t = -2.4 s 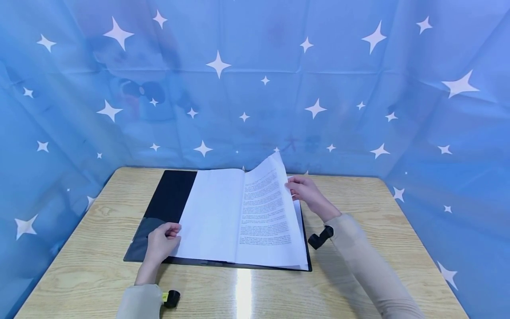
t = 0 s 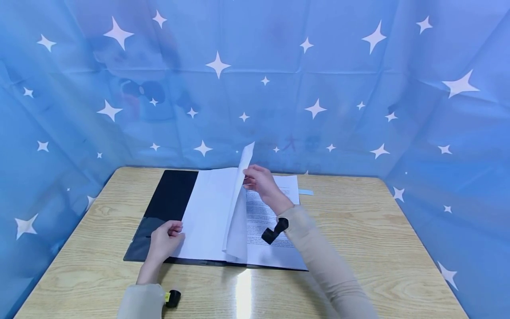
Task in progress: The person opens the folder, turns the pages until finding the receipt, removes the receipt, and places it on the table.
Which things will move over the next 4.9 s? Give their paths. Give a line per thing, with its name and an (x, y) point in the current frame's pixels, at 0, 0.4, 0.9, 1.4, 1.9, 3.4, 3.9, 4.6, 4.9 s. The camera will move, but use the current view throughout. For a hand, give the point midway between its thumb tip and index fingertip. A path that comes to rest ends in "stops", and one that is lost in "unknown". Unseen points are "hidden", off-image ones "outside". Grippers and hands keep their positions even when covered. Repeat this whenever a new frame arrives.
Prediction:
white printed page: (237, 204) (229, 208) (222, 210) (219, 212) (218, 212) (211, 213) stops
left hand: (188, 230) (194, 223) (204, 217) (205, 221) (201, 226) (184, 232) stops
right hand: (250, 172) (239, 174) (229, 175) (224, 176) (223, 176) (255, 175) (267, 180) (288, 176) (295, 173)

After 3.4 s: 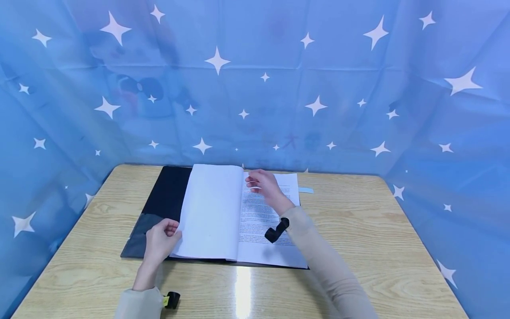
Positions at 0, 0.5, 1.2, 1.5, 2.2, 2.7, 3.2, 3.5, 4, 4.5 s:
right hand: (254, 174) (267, 178) (288, 175) (295, 171) (304, 170) (304, 168) (301, 171) (301, 174) (300, 179) (297, 184)

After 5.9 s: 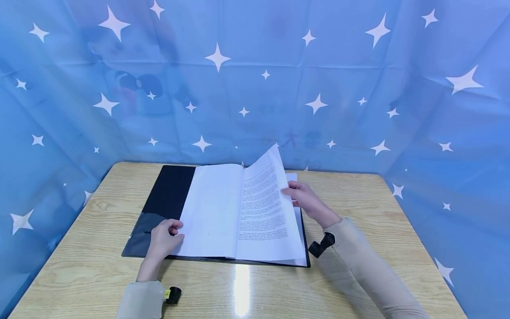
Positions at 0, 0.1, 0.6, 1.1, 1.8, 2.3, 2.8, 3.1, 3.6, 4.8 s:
white printed page: (265, 208) (264, 207) (260, 204) (256, 203) (246, 200) (236, 200) (225, 205) (222, 207) (217, 208) (215, 204)
left hand: (187, 232) (187, 232) (187, 232) (187, 231) (187, 232) (189, 232) (193, 229) (198, 222) (202, 219) (193, 225)
right hand: (286, 189) (285, 188) (276, 182) (267, 178) (252, 176) (242, 178) (231, 181) (225, 182) (218, 186) (213, 186)

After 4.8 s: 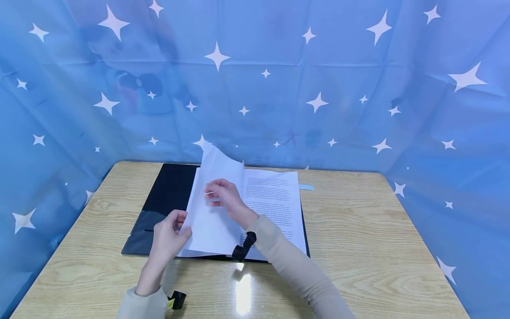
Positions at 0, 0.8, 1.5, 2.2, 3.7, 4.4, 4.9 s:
left hand: (193, 224) (187, 225) (185, 228) (185, 231) stops
right hand: (214, 185) (223, 187) (236, 187) (251, 189) (290, 180) (304, 171) (307, 168)

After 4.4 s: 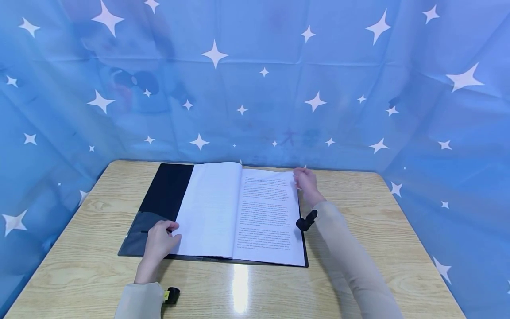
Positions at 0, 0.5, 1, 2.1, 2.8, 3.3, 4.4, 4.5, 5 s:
white printed page: (268, 215) (268, 215) (268, 215) (269, 211) (268, 208) (266, 206) (258, 202) (257, 201) (252, 199)
right hand: (302, 170) (305, 167) (304, 168) (299, 172) (295, 173) (292, 175) (277, 174) (275, 173) (264, 170)

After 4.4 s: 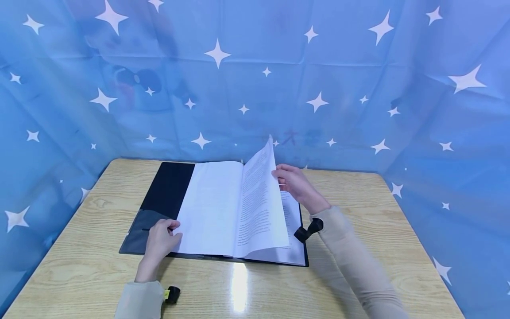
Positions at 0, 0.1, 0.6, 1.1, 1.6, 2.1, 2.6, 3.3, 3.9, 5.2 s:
white printed page: (260, 201) (259, 200) (253, 198) (245, 196) (234, 198) (226, 201) (220, 203) (214, 205) stops
left hand: (185, 231) (185, 231) (184, 231) (185, 231) (184, 231) (185, 230) (185, 232) (190, 220) (196, 226) (187, 230)
right hand: (278, 173) (276, 172) (266, 169) (252, 168) (239, 171) (226, 174) (217, 177) (211, 181) stops

